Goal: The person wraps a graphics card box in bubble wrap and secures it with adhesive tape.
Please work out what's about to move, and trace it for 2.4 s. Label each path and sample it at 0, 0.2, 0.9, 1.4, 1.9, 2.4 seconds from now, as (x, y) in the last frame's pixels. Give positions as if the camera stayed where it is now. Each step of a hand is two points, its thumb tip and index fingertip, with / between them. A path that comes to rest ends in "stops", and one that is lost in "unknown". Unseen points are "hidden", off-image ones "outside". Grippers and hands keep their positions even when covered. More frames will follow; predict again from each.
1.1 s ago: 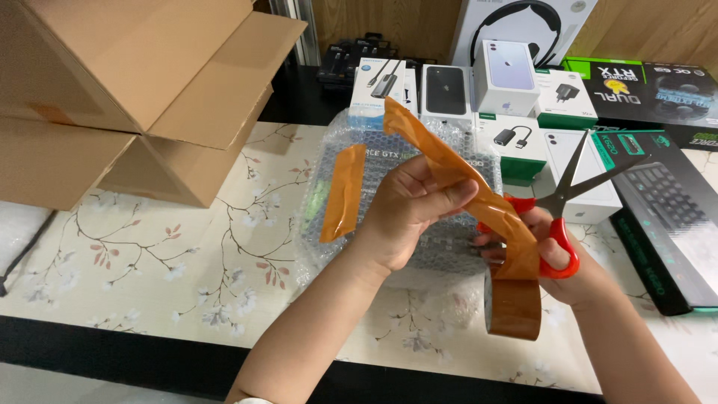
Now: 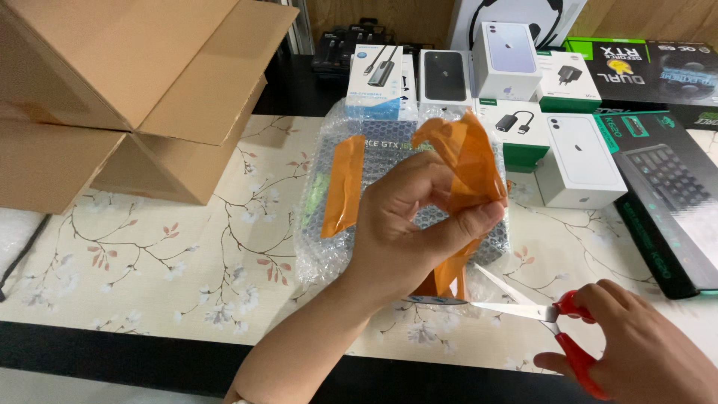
red-handled scissors: (547, 313) (534, 312) (511, 287) (527, 249) (598, 261) (574, 273)
roll of brown packing tape: (435, 287) (432, 301) (436, 295) stops
crumpled strip of brown tape: (471, 180) (485, 197) (426, 140) (371, 172) (287, 139) (330, 137)
left hand: (497, 215)/(474, 212) (503, 225)/(495, 210) (442, 156)/(438, 148) (365, 125)/(377, 136) (292, 129)/(291, 102) (328, 147)/(315, 109)
right hand: (532, 359)/(566, 311) (517, 352)/(547, 310) (511, 297)/(539, 290) (516, 273)/(555, 281) (579, 295)/(616, 271) (581, 272)/(588, 231)

